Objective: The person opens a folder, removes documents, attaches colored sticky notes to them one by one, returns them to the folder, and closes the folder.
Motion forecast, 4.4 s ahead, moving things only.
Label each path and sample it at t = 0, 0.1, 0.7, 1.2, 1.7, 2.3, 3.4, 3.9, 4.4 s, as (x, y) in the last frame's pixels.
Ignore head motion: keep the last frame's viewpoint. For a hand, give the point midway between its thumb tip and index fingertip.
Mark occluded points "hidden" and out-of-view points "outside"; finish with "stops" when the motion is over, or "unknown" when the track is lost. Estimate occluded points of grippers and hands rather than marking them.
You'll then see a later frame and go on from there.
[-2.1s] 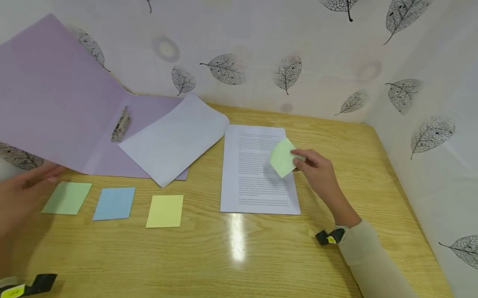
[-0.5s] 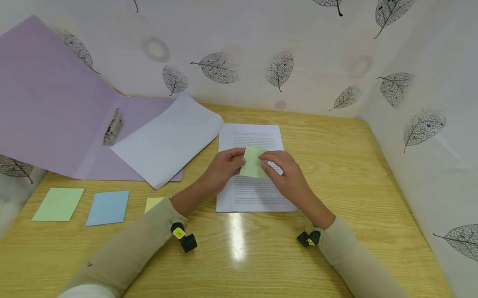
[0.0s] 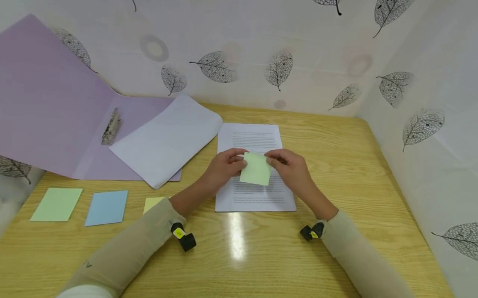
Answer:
green sticky note: (255, 169) (255, 171) (253, 181) stops
white printed document: (254, 149) (254, 149) (254, 149) (254, 149) (254, 149) (254, 149) (254, 149) (244, 164) (246, 164)
left hand: (247, 157) (247, 158) (243, 171) (243, 170) (244, 167) (240, 164) (127, 136) (123, 141) (126, 141)
right hand: (266, 158) (265, 159) (261, 170) (262, 169) (257, 168) (266, 166) (281, 163) stops

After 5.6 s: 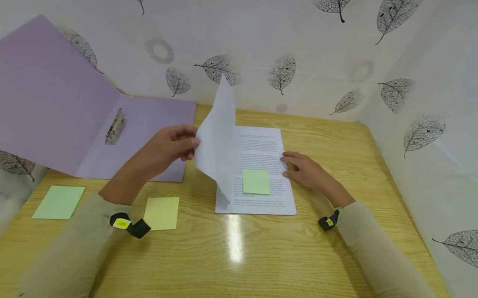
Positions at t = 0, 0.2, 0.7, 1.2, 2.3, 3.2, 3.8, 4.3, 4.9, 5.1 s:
white printed document: (252, 166) (253, 166) (254, 163) (250, 161) (253, 169) (253, 169) (255, 170) (254, 160) (252, 147) (257, 145)
left hand: (199, 141) (215, 136) (257, 168) (277, 183) (231, 156) (223, 144) (225, 152) (225, 146) (213, 136) (193, 136)

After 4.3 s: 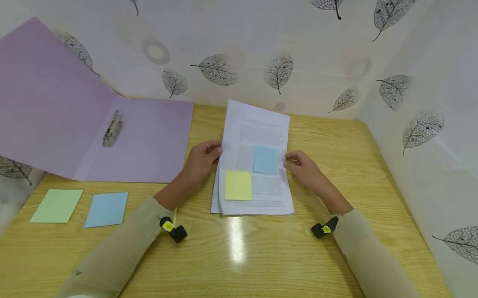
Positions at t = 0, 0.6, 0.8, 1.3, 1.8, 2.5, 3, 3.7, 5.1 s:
white printed document: (252, 160) (250, 146) (256, 145) (263, 138) (268, 136) (267, 140) (265, 143) (260, 158) (265, 168)
purple folder: (96, 130) (96, 130) (96, 130) (96, 130) (96, 130) (103, 131) (133, 136) (193, 147) (202, 151)
left hand: (223, 146) (210, 136) (189, 137) (69, 147) (32, 158) (53, 156) (98, 162) (167, 172) (193, 187)
right hand: (284, 159) (281, 145) (285, 142) (294, 138) (299, 137) (298, 139) (295, 141) (289, 153) (291, 161)

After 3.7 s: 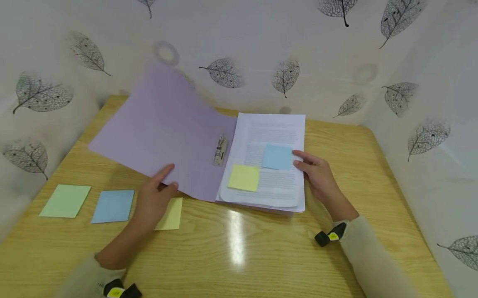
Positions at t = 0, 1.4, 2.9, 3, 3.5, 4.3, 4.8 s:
white printed document: (265, 161) (269, 170) (269, 167) stops
purple folder: (202, 147) (212, 151) (209, 151) (209, 151) (209, 151) (199, 143) (198, 144)
left hand: (174, 172) (199, 187) (201, 189) (205, 188) (254, 122) (235, 128) (236, 130)
right hand: (294, 156) (296, 164) stops

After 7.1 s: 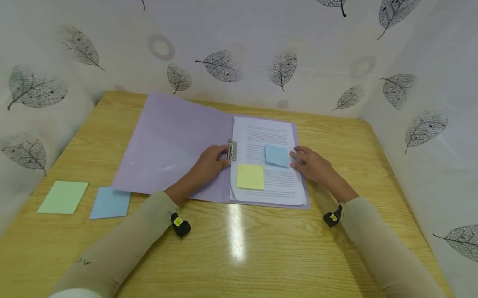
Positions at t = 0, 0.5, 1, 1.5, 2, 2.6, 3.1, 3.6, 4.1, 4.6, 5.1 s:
purple folder: (200, 142) (202, 144) (198, 145) (199, 144) (202, 144) (202, 144) (202, 150) (209, 148) (242, 134) (281, 145) (280, 152)
left hand: (229, 154) (229, 154) (229, 154) (229, 154) (223, 148) (118, 139) (126, 151) (173, 149) (239, 168) (271, 183) (255, 161)

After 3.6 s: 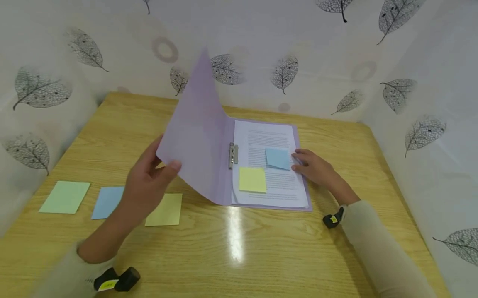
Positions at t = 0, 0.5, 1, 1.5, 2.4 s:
purple folder: (213, 149) (244, 136) (282, 147) (281, 154) (271, 162)
left hand: (176, 150) (241, 169) (272, 185) (256, 163) (249, 168)
right hand: (293, 160) (304, 137) (319, 133) (314, 152) (293, 166)

